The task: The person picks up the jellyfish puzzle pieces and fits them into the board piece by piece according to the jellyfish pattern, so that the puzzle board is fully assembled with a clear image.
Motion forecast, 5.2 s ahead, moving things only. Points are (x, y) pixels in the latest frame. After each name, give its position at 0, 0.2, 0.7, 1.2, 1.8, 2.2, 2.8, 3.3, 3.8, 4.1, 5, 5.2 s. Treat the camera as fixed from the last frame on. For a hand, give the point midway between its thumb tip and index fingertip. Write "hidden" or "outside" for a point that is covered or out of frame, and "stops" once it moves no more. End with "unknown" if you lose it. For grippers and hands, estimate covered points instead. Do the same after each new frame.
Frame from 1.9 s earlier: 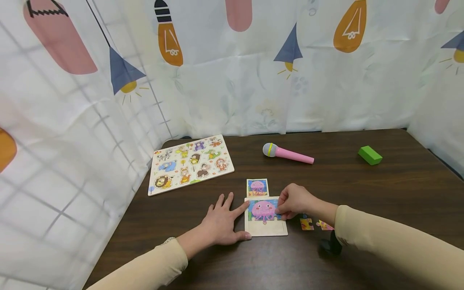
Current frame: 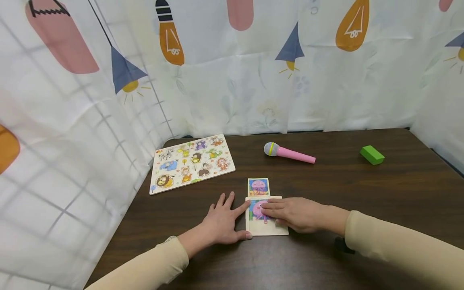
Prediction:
yellow-orange jigsaw corner piece: (308, 224) (308, 224) (308, 224) (308, 224) (308, 224) (307, 223) (304, 222) (292, 216) (267, 221) (258, 225) (254, 226) (254, 226)
right hand: (263, 220) (263, 220) (275, 217) (284, 202) (300, 214) (300, 227) (298, 224) (284, 216) (262, 221) (252, 225) stops

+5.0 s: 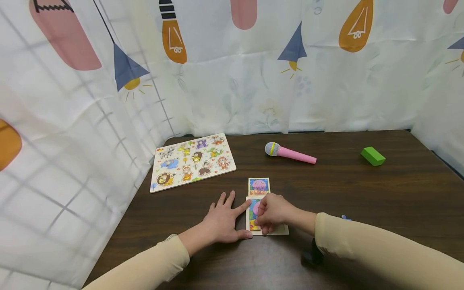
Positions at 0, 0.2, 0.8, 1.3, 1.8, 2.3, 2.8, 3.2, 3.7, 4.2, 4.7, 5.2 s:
pink and yellow jigsaw edge piece: (328, 226) (328, 226) (328, 226) (328, 226) (328, 226) (328, 226) (328, 226) (325, 224) (318, 219) (290, 218) (269, 225) (267, 226)
right hand: (250, 226) (250, 226) (250, 224) (251, 227) (253, 224) (294, 202) (321, 219) (322, 228) (316, 219) (285, 215) (264, 222) (262, 225)

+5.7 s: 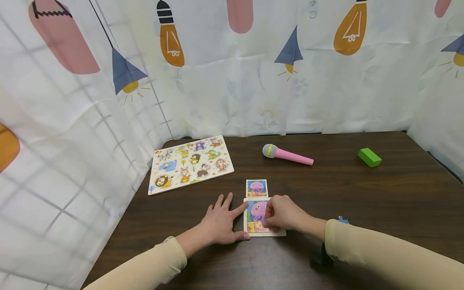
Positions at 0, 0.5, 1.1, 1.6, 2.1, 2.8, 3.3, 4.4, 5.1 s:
blue and yellow jigsaw corner piece: (343, 220) (343, 220) (343, 220) (343, 220) (343, 220) (343, 220) (343, 220) (342, 223) (313, 209)
right hand: (259, 227) (258, 225) (261, 226) (261, 226) (258, 223) (266, 211) (316, 209) (335, 226) (306, 211)

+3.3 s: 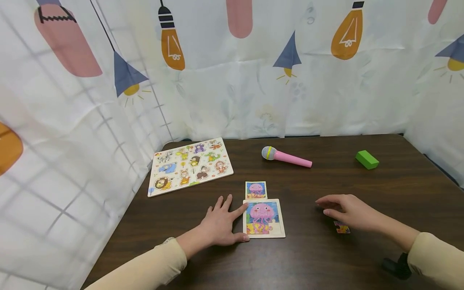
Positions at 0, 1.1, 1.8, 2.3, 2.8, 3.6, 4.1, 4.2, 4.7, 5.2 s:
blue and yellow jigsaw corner piece: (342, 227) (339, 223) (310, 209) (286, 214) (277, 225) (275, 228) stops
right hand: (314, 210) (333, 227) (305, 212) (280, 220) (272, 226) (270, 230) stops

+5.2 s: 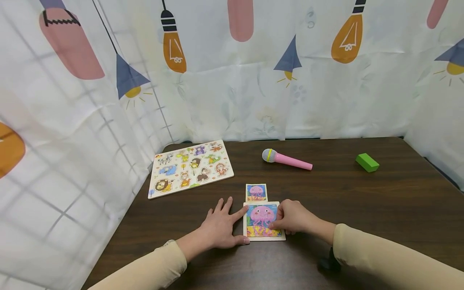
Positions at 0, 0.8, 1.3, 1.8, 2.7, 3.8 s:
right hand: (269, 230) (270, 230) (275, 247) (274, 251) (272, 252) (259, 247)

